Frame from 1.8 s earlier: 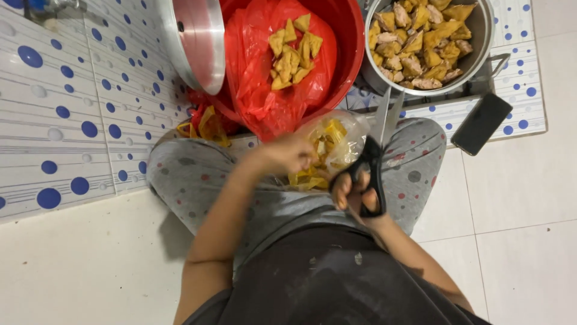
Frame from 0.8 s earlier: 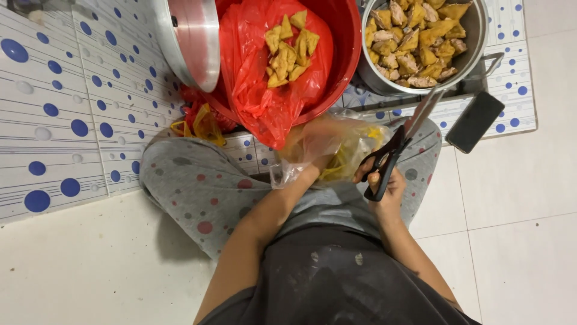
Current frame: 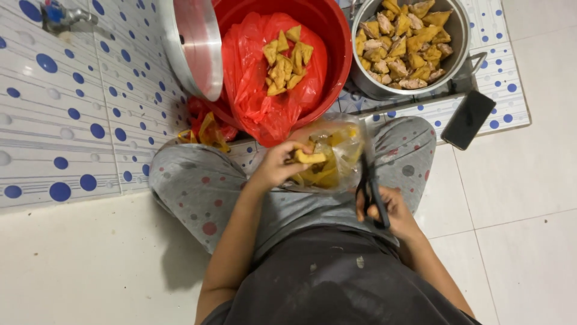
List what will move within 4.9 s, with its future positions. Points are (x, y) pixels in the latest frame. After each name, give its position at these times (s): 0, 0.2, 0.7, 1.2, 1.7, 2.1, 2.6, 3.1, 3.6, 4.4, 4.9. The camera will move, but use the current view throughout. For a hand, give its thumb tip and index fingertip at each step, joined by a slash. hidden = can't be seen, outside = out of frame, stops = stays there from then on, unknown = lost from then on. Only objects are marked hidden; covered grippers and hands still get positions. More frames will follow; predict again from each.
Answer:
black-handled scissors: (368, 176) (354, 201) (339, 202) (336, 198) (338, 191) (342, 185) (344, 177) (345, 176) (347, 164) (386, 132) (365, 166)
fried tofu triangle: (309, 157) (298, 151) (296, 138) (299, 134) (304, 130) (315, 134) (321, 138) (314, 137) (268, 58) (264, 68) (264, 68)
left hand: (307, 167)/(310, 149) (293, 156)/(297, 125) (288, 137)/(291, 117) (297, 137)/(298, 112) (304, 139)/(300, 113) (317, 142)/(312, 117) (321, 147)/(319, 123) (314, 146)/(317, 123) (271, 71)/(269, 51) (309, 146)/(307, 143) (311, 157)/(318, 145)
right hand: (369, 211)/(359, 205) (368, 238)/(356, 227) (359, 240)/(347, 234) (357, 231)/(350, 232) (363, 227)/(343, 226) (351, 219)/(346, 222) (357, 207)/(348, 217) (365, 198)/(352, 217) (361, 200)/(354, 200) (365, 158)/(358, 160) (369, 207)/(361, 206)

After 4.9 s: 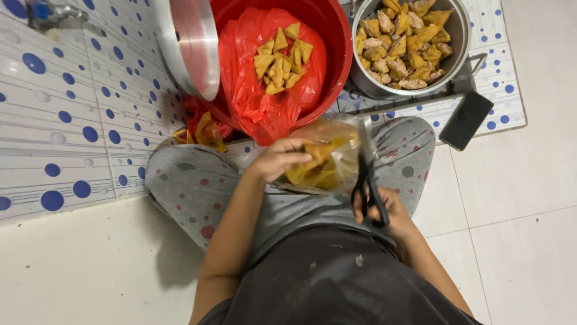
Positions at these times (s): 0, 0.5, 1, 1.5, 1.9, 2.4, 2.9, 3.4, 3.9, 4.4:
black-handled scissors: (366, 169) (328, 191) (323, 198) (324, 196) (326, 193) (332, 184) (340, 176) (354, 174) (366, 146) (396, 130)
fried tofu triangle: (315, 152) (289, 123) (274, 123) (285, 125) (293, 124) (310, 129) (316, 137) (268, 101) hidden hidden
left hand: (310, 158)/(317, 146) (284, 126)/(287, 111) (265, 125)/(267, 110) (279, 130)/(278, 116) (293, 134)/(286, 114) (309, 140)/(303, 121) (314, 144)/(309, 125) (266, 97)/(266, 90) (307, 162)/(313, 165) (322, 153)/(322, 152)
right hand: (370, 211)/(361, 208) (341, 229)/(336, 226) (344, 242)/(326, 231) (345, 237)/(328, 230) (346, 234)/(330, 224) (342, 217)/(334, 217) (356, 205)/(342, 217) (381, 203)/(347, 212) (366, 180)/(348, 171) (372, 158)/(361, 151)

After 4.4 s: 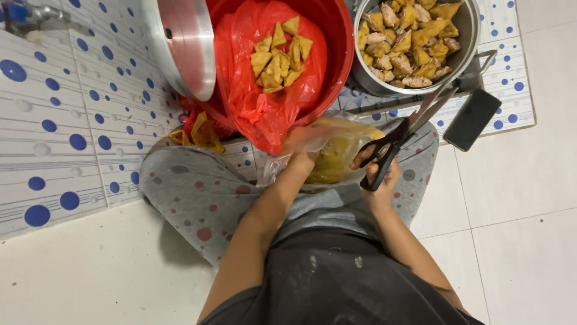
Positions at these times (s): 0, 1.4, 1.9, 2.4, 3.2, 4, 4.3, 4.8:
black-handled scissors: (399, 135) (326, 200) (332, 200) (339, 193) (354, 184) (348, 153) (363, 143) (370, 141)
fried tofu triangle: hidden (290, 133) (299, 136) (311, 134) (327, 146) (359, 89) (357, 91) (332, 57)
left hand: (322, 152)/(322, 150) (285, 138)/(285, 117) (299, 145)/(299, 120) (311, 145)/(305, 121) (325, 157)/(323, 134) (352, 98)/(366, 85) (351, 97)/(364, 89) (328, 63)/(329, 57)
right hand: (372, 166)/(362, 156) (346, 243)/(333, 234) (348, 235)/(338, 231) (353, 230)/(340, 223) (368, 220)/(354, 219) (358, 177)/(352, 173) (377, 163)/(367, 168) (378, 166)/(375, 166)

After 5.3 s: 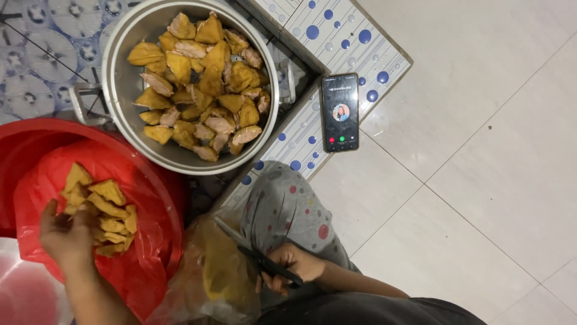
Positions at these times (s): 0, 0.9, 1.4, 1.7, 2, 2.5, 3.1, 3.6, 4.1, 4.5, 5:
black-handled scissors: (255, 256) outside (265, 291) (251, 323) outside outside outside outside outside outside outside
clear plastic bag of fried tofu: (215, 275) (234, 285) (243, 275) (236, 296) (227, 317) outside stops
left hand: (78, 214)/(57, 202) outside/(216, 323) (243, 266)/(238, 258) (246, 267)/(239, 255) (251, 287)/(242, 269) outside outside outside outside outside outside
right hand: (275, 287)/(276, 284) outside (261, 321)/(266, 315) outside outside outside outside outside outside outside outside

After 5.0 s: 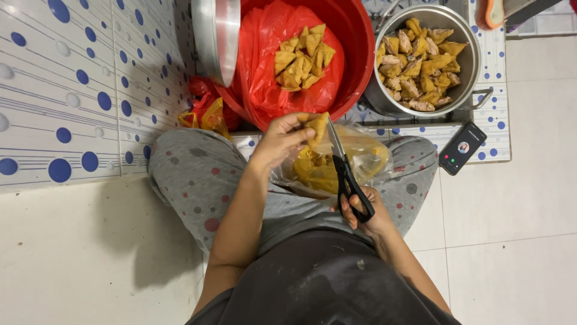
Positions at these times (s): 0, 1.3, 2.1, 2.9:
black-handled scissors: (343, 167) (374, 165) (374, 167) (339, 178)
clear plastic bag of fried tofu: (335, 162) (319, 163) (339, 160) (339, 160)
fried tofu triangle: hidden hidden (329, 119) (318, 107)
left hand: (315, 131)/(317, 115) (313, 162)/(311, 162) (324, 125)/(332, 103) (314, 113)/(316, 89)
right hand: (353, 194)/(344, 207) (373, 199)/(357, 201) (377, 212)/(356, 203) (349, 217)/(335, 218)

